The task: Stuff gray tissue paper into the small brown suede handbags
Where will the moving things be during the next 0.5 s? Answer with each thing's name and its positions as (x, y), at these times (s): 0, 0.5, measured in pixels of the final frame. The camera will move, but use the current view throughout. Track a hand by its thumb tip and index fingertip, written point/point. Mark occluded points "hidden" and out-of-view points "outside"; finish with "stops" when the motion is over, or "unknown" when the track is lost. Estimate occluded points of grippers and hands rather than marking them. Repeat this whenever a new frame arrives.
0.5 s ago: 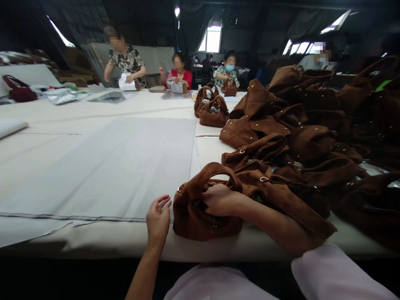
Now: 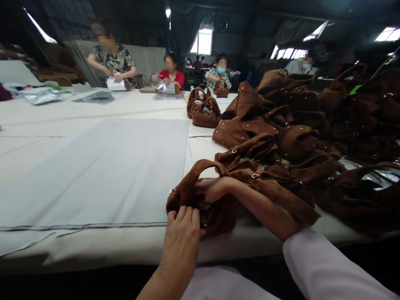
left hand: (198, 226)/(199, 219) (194, 211)/(199, 209)

